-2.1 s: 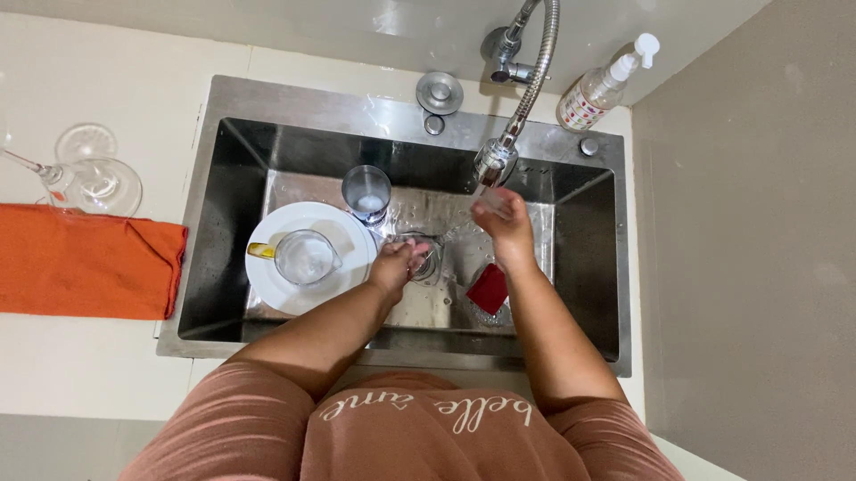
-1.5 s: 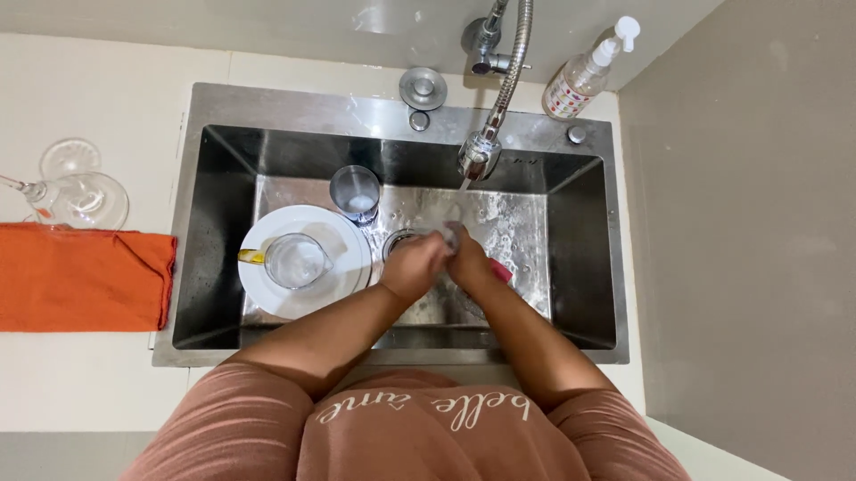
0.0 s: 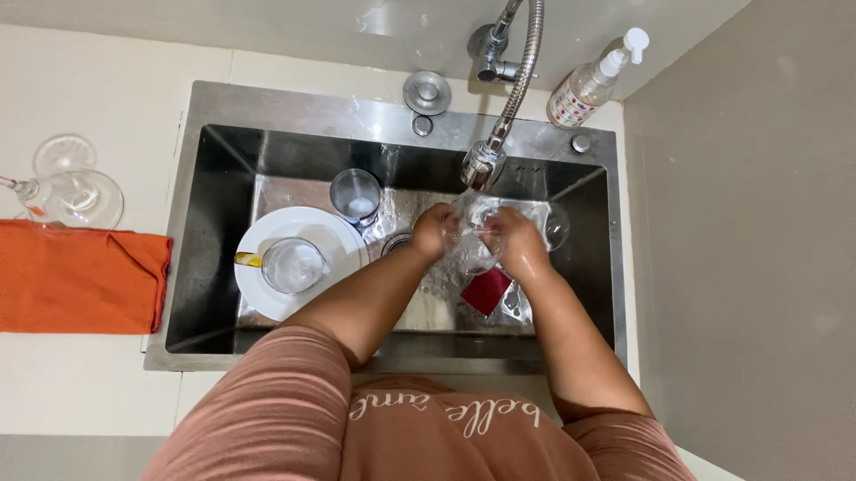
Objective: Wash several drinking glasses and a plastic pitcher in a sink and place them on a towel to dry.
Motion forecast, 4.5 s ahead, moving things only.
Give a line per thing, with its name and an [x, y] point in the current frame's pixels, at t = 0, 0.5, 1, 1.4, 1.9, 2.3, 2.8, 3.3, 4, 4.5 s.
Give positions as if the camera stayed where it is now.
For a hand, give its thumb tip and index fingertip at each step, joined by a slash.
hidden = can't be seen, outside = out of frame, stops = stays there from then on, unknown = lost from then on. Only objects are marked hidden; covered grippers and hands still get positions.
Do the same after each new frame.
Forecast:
clear wine glass: [498, 239] [453, 229] [426, 251] [442, 260] [428, 268] [421, 267] [443, 282] [429, 298] [468, 247] [450, 262]
left hand: [452, 225]/[459, 217] [438, 222]/[454, 243] [441, 249]/[450, 257] [449, 262]/[453, 268] [433, 266]/[439, 267] [434, 269]/[440, 270] [438, 281]/[447, 284] [442, 285]/[449, 283] [406, 299]/[410, 285] [394, 307]/[396, 279]
right hand: [482, 233]/[488, 225] [448, 226]/[429, 222] [465, 181]/[460, 181] [464, 146]/[460, 175] [436, 199]/[430, 185] [451, 220]/[447, 207] [455, 273]/[447, 265] [424, 286]/[407, 262] [457, 246]/[458, 233] [443, 265]/[436, 252]

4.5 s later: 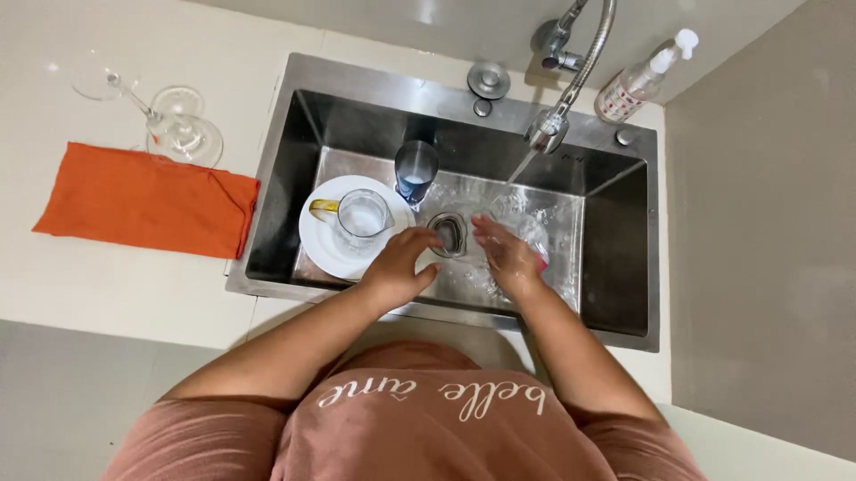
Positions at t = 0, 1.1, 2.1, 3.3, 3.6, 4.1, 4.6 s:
clear wine glass: [491, 239] [458, 213] [112, 171] [76, 103] [70, 111] [74, 126] [74, 126]
iridescent blue-purple tumbler: [415, 171] [415, 171] [415, 171] [415, 171] [415, 171] [415, 171] [435, 188]
left hand: [436, 271]/[440, 246] [448, 228]/[454, 215] [109, 156]/[87, 156] [54, 90]/[45, 84] [55, 112]/[35, 90] [177, 217]/[163, 203] [295, 275]/[300, 259]
right hand: [484, 241]/[479, 228] [509, 240]/[515, 216] [507, 251]/[506, 233] [503, 264]/[505, 245] [488, 248]/[493, 226] [527, 171]/[517, 184] [450, 210]/[459, 198]

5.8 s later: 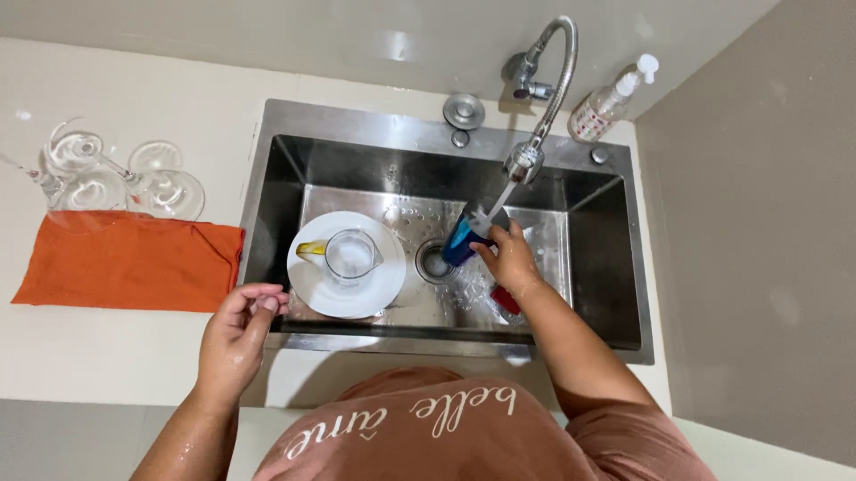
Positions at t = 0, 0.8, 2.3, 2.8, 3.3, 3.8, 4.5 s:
iridescent blue-purple tumbler: [472, 234] [472, 234] [504, 225] [469, 227] [463, 245] [470, 242] [479, 242]
left hand: [272, 305]/[280, 295] [281, 298]/[289, 288] [318, 320]/[324, 304] [396, 306]/[400, 283] [458, 291]/[434, 252] [463, 281]/[448, 228] [451, 268]/[447, 234]
right hand: [474, 249]/[489, 241] [479, 240]/[492, 240] [544, 212]/[505, 194] [524, 210]/[474, 207] [513, 227]/[473, 220] [488, 248]/[491, 224] [471, 262]/[506, 216]

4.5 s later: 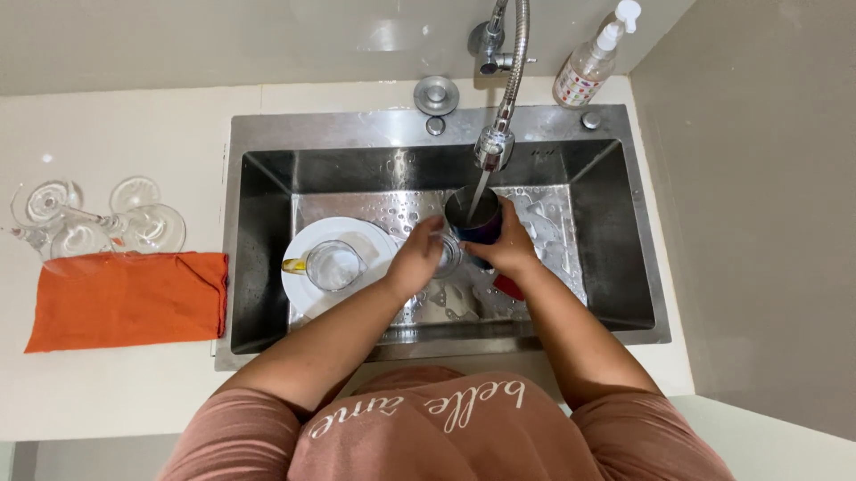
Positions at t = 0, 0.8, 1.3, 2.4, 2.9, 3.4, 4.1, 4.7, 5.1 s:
iridescent blue-purple tumbler: [475, 224] [495, 213] [484, 208] [477, 242] [486, 217] [478, 206] [468, 222] [471, 214] [473, 213]
left hand: [446, 255]/[439, 221] [465, 198]/[470, 196] [442, 201]/[452, 201] [462, 220]/[463, 219] [474, 194]/[485, 191] [458, 182]/[472, 182] [442, 240]/[445, 225] [434, 215]/[442, 210] [427, 215]/[437, 212]
right hand: [465, 246]/[496, 194] [481, 243]/[518, 190] [467, 235]/[501, 188] [501, 210]/[475, 229] [511, 203]/[480, 197] [503, 193]/[468, 188] [465, 210]/[477, 199] [462, 242]/[489, 192] [456, 233]/[487, 195]

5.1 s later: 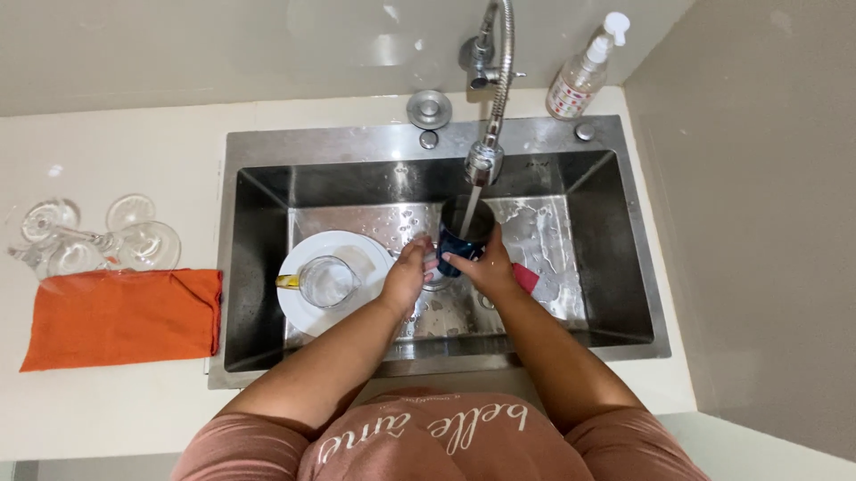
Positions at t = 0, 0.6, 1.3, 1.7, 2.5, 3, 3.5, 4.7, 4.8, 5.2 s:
iridescent blue-purple tumbler: [464, 235] [463, 225] [472, 251] [491, 265] [457, 260] [468, 251] [469, 250] [464, 259] stops
left hand: [418, 238]/[429, 233] [421, 243]/[433, 238] [431, 261]/[437, 263] [439, 286]/[437, 285] [455, 290]/[441, 248] [453, 296]/[435, 244] [444, 300]/[432, 259] [449, 305]/[425, 266] stops
right hand: [447, 256]/[478, 217] [449, 257]/[485, 216] [469, 283]/[480, 223] [482, 291]/[445, 241] [453, 288]/[466, 232] [449, 278]/[488, 227] [451, 270]/[488, 225] [485, 241]/[478, 244] [488, 239]/[476, 247] [488, 240]/[476, 251]

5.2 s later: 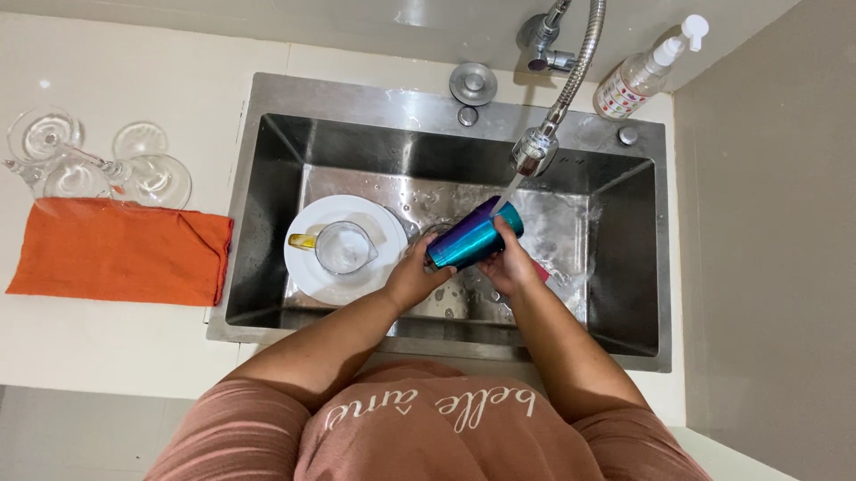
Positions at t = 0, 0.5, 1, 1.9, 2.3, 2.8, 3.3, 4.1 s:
iridescent blue-purple tumbler: [475, 234] [471, 232] [503, 212] [464, 224] [437, 231] [430, 218] [479, 221] [508, 205]
left hand: [452, 273]/[432, 233] [444, 276]/[429, 236] [447, 279]/[432, 236] [455, 261]/[426, 212] [437, 265]/[416, 213] [426, 244]/[387, 206] [462, 302]/[442, 241] [454, 295]/[441, 244]
right hand: [502, 219]/[486, 229] [473, 238]/[496, 211] [477, 233]/[525, 187] [507, 210]/[472, 215] [492, 192]/[487, 200] [495, 202]/[487, 197] [509, 194]/[487, 193] [553, 200]/[507, 183]

